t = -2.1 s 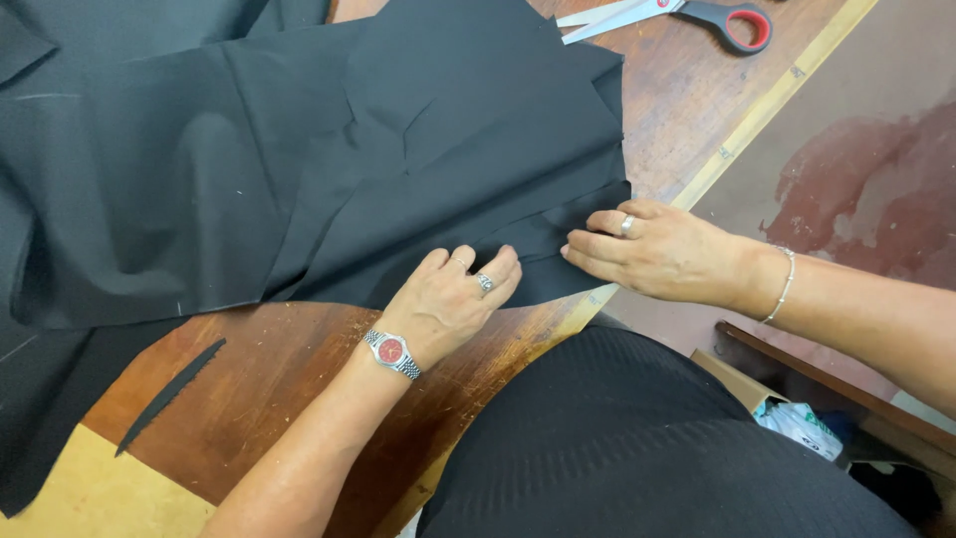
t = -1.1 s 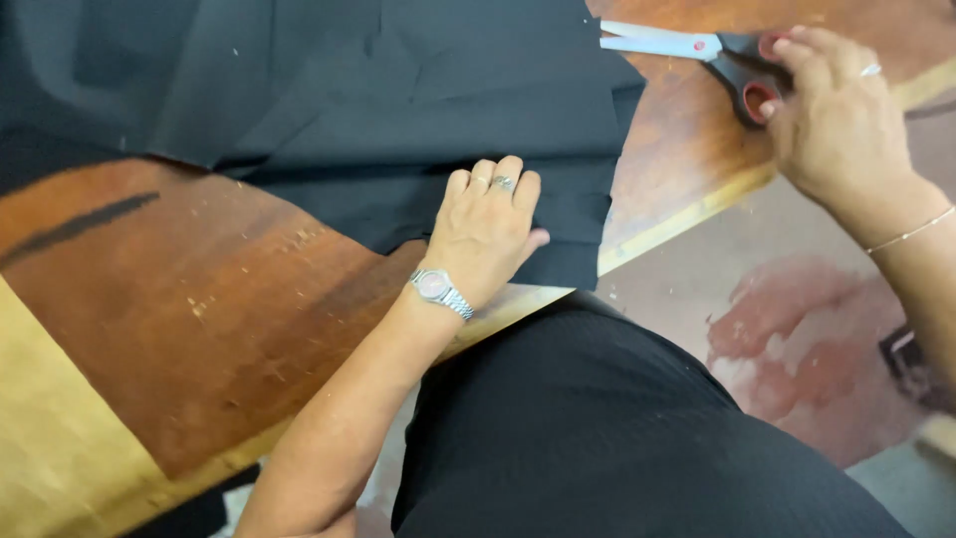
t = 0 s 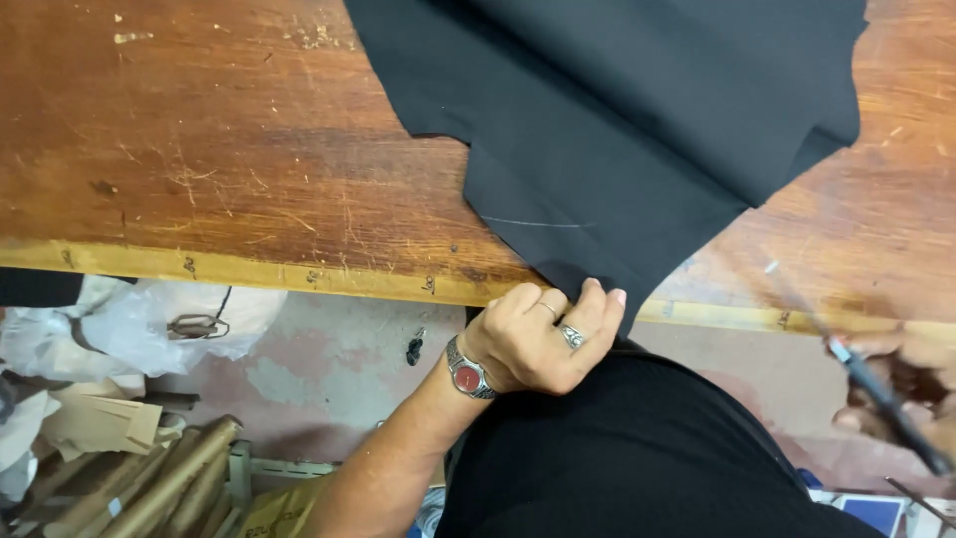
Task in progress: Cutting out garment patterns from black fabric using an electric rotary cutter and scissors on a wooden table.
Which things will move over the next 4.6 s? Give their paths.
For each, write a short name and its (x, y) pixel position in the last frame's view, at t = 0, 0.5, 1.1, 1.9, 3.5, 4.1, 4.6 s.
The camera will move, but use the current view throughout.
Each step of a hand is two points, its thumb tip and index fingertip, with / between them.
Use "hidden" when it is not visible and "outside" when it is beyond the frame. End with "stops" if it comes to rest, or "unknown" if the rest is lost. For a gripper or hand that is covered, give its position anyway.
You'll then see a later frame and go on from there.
scissors with black and red handles: (844, 356) (839, 302) outside outside (929, 348) (742, 362) (737, 349)
large black fabric pattern piece: (612, 105) (599, 16) outside outside (618, 135) (609, 140) (610, 143)
left hand: (606, 301)/(613, 292) (616, 310)/(617, 300) (624, 310)/(631, 301) (632, 312)/(627, 304) (618, 335)/(623, 316) (617, 349)/(639, 327) (612, 350)/(634, 328)
right hand: (822, 423)/(831, 352) (817, 380)/(835, 320) (937, 300)/outside (811, 60)/(847, 53) outside/(950, 392) (785, 443)/(723, 392) (772, 434)/(711, 385)

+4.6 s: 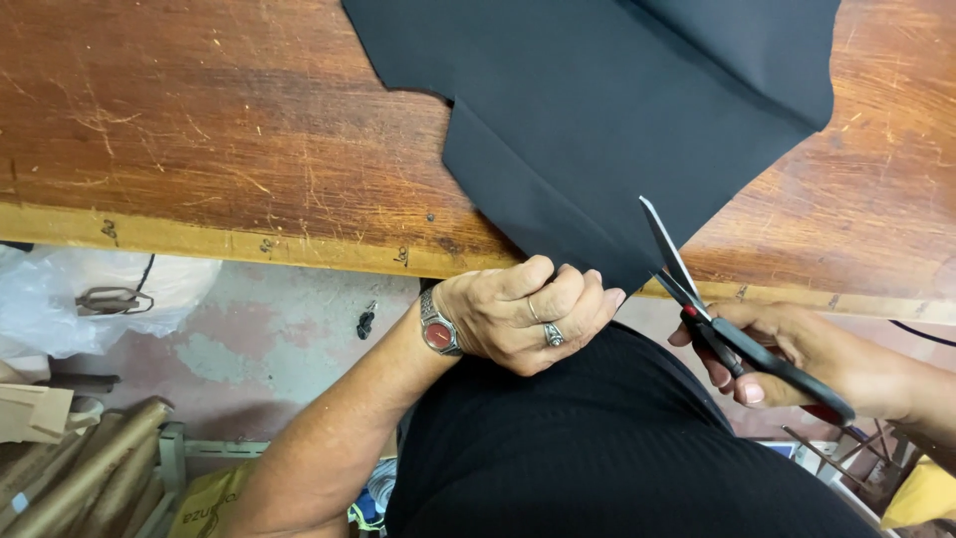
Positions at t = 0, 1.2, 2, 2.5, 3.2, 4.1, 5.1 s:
scissors with black and red handles: (699, 314) (692, 315) (653, 276) (619, 243) (591, 211) (634, 256) outside
large black fabric pattern piece: (605, 97) (602, 90) (605, 30) outside outside outside (667, 3)
small folded black fabric offcut: hidden hidden hidden hidden (526, 196) (499, 201) outside
left hand: (598, 316)/(619, 293) (594, 316)/(612, 293) (597, 312)/(597, 298) (582, 318)/(595, 299) (571, 327)/(583, 308) (489, 340)/(555, 304) (574, 168)/(547, 174)
right hand: (736, 392)/(676, 349) (700, 384)/(701, 361) (663, 345)/(661, 324) (644, 325)/(663, 307) (616, 290)/(630, 287) (668, 361)/(628, 289) (908, 236)/outside

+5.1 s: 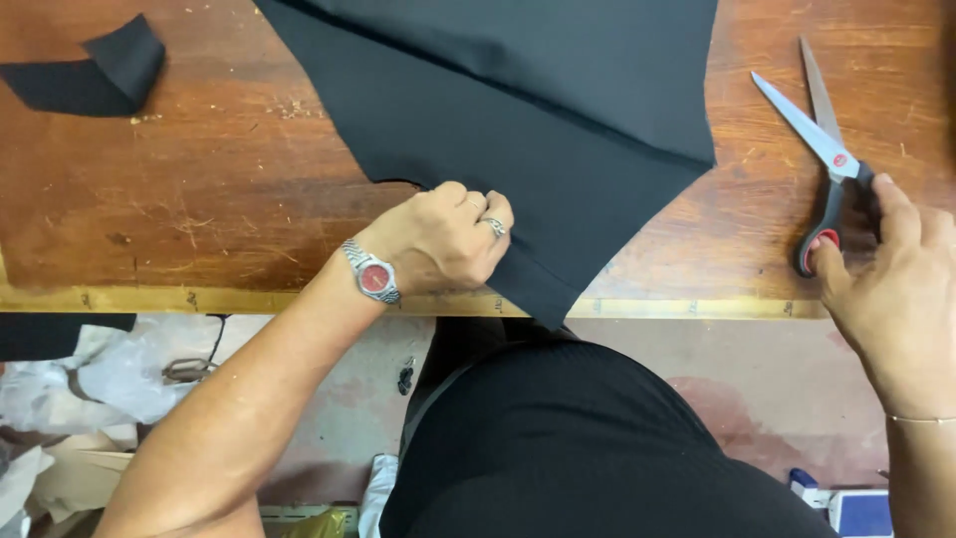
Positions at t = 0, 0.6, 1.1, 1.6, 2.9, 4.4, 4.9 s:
scissors with black and red handles: (841, 163) (884, 208) stops
large black fabric pattern piece: (538, 105) (529, 89) (526, 98) (532, 112) (513, 32) (494, 9) outside
left hand: (493, 220)/(483, 227) (526, 214)/(516, 230) (525, 240)/(521, 254) (424, 270)/(414, 268) (577, 308)/(584, 299) (455, 161)/(462, 163) (457, 165)/(457, 165)
right hand: (825, 244)/(886, 179) (808, 253)/(834, 215) (556, 299)/(560, 248) (644, 263)/(632, 250) (617, 315)/(646, 262) (607, 270)/(607, 260) (601, 279)/(609, 267)

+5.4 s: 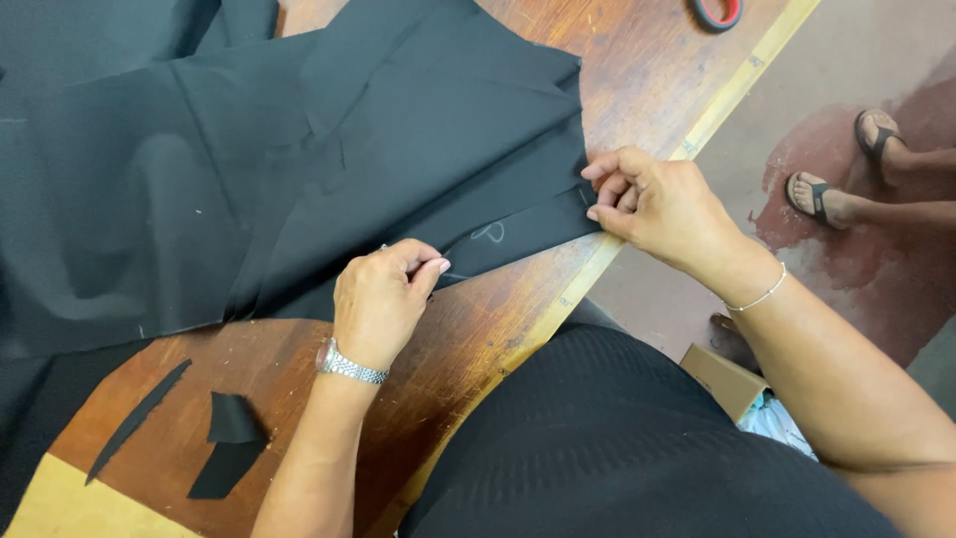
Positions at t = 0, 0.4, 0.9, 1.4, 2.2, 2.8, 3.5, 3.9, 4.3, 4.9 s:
scissors with black and red handles: (715, 12) (715, 12) (715, 12) (715, 12) (715, 12) (715, 12) outside outside (732, 245) (630, 280)
large black fabric pattern piece: (344, 172) (318, 187) (317, 180) (305, 183) (301, 189) (297, 191) (453, 214) (474, 221) (475, 223) (458, 220)
left hand: (436, 265)/(438, 265) (438, 261)/(435, 278) (441, 260)/(429, 275) (467, 287)/(488, 269) (387, 308)/(417, 295) (431, 286)/(429, 270) (601, 317)/(598, 328) (605, 292)/(603, 287) (600, 288)/(601, 285) (609, 290)/(595, 283)
right hand: (602, 214)/(591, 180) (600, 216)/(592, 179) (602, 216)/(593, 164) (558, 256)/(533, 254) (588, 233)/(527, 258) (719, 175)/(689, 171) outside (833, 8)/outside (825, 228)/(778, 206) (730, 246)/(702, 226)

